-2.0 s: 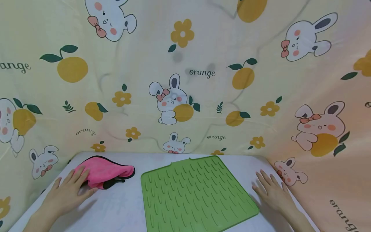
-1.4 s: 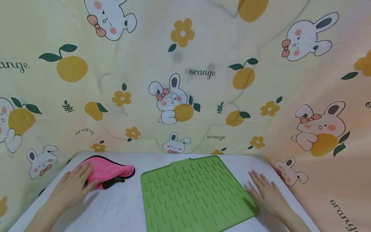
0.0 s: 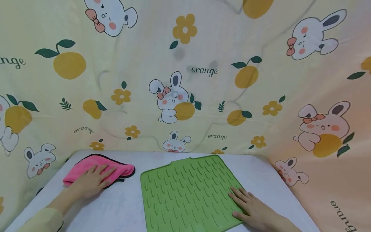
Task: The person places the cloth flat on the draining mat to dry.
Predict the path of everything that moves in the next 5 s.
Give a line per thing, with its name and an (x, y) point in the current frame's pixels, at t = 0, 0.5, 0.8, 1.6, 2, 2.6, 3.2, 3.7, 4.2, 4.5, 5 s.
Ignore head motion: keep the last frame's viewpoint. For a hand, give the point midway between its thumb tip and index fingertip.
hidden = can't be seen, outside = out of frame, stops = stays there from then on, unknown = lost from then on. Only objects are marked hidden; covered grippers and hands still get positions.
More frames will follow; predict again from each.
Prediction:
pink cloth with black trim: (100, 170) (100, 171) (101, 173) (112, 167) (129, 159) (177, 160) (195, 187) (192, 189) (194, 190) (192, 190) (191, 188)
left hand: (117, 175) (119, 178) (120, 177) (120, 166) (134, 157) (179, 162) (206, 194) (204, 204) (194, 180) (175, 165) (167, 172)

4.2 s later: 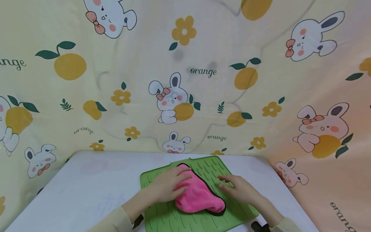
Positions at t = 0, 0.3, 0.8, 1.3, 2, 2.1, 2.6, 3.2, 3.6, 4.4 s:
pink cloth with black trim: (194, 191) (191, 190) (190, 189) (190, 190) (190, 189) (190, 188) (193, 185) (197, 183) stops
left hand: (194, 181) (174, 166) (166, 172) (168, 180) (168, 174) (168, 172) (169, 167) (167, 170) (162, 177) (158, 164)
right hand: (221, 181) (207, 176) (201, 181) (202, 184) (204, 181) (204, 179) (210, 173) (216, 176) (216, 184) (221, 181)

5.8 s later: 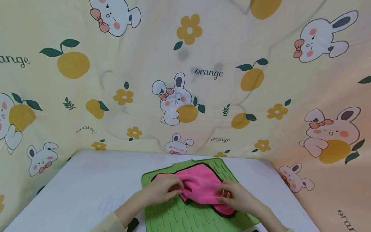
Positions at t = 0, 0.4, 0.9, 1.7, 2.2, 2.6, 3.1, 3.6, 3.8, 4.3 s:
pink cloth with black trim: (198, 186) (198, 186) (198, 186) (197, 186) (196, 193) stops
left hand: (185, 191) (186, 195) (187, 194) (187, 188) (191, 212) (182, 200) (182, 193) (177, 192) (172, 192) (164, 197)
right hand: (219, 198) (219, 205) (220, 206) (230, 191) (229, 202) (237, 197) (240, 207) (242, 206) (245, 201) (246, 201)

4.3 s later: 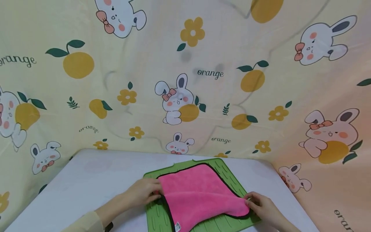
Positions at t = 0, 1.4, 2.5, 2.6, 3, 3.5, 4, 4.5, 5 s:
left hand: (165, 196) outside outside outside (185, 217) (172, 181) (162, 181) (163, 186) (163, 185)
right hand: (246, 201) (244, 207) (249, 211) (248, 211) (245, 193) (226, 172) (217, 170) (217, 174) (216, 175)

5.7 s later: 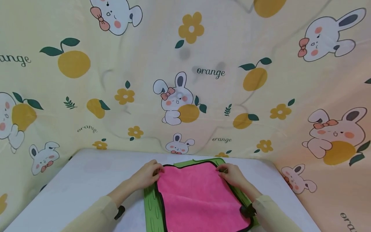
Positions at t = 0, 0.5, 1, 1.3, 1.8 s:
left hand: (165, 174) (163, 177) (164, 178) (169, 192) (180, 229)
right hand: (221, 172) (222, 169) (226, 174) (234, 187) (242, 203)

